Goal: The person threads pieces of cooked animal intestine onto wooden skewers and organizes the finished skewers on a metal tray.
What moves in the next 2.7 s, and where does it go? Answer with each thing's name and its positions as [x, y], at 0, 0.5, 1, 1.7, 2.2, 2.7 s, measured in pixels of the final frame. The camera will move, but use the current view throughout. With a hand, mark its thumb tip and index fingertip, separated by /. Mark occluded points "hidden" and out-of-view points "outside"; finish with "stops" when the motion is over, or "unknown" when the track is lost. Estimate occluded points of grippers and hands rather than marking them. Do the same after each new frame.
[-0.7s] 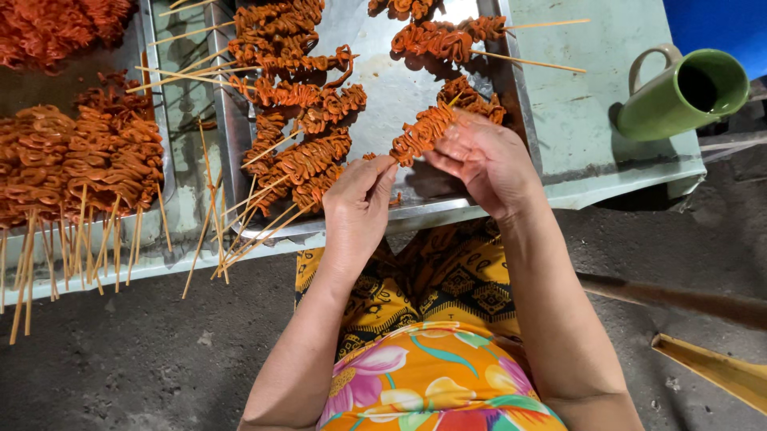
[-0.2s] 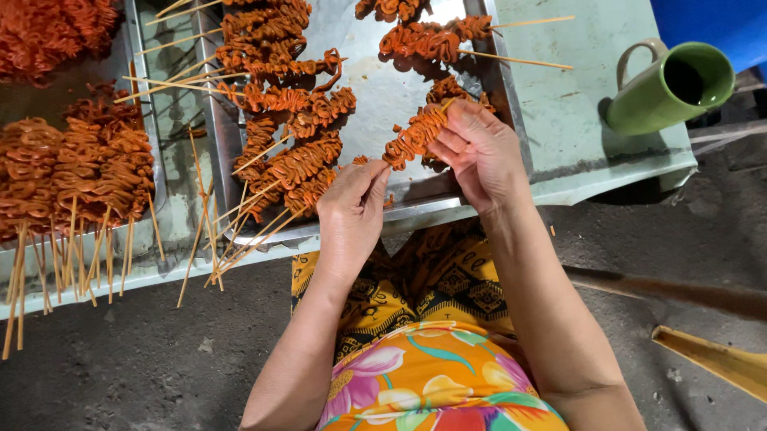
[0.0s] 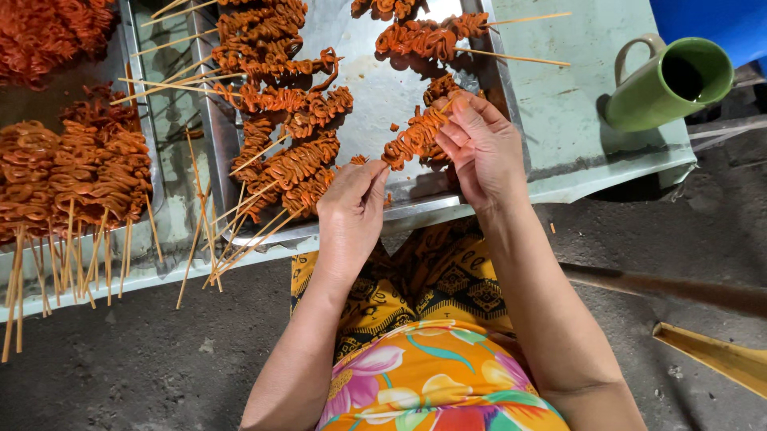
wooden skewer with orange intestine: [416, 136] [416, 135] [412, 141] [413, 133] [418, 142] [433, 149]
small piece of orange intestine: hidden hidden hidden [445, 137] [460, 134] [463, 119]
left hand: [385, 171]/[382, 162] [384, 171]/[380, 163] [385, 170]/[381, 161] [387, 167]/[382, 162] [391, 175]/[387, 167] [401, 184]/[396, 179]
right hand: [465, 103]/[460, 99] [462, 105]/[459, 97] [446, 116]/[446, 105] [454, 149]/[454, 141] [475, 127]/[475, 119] [477, 110]/[469, 105]

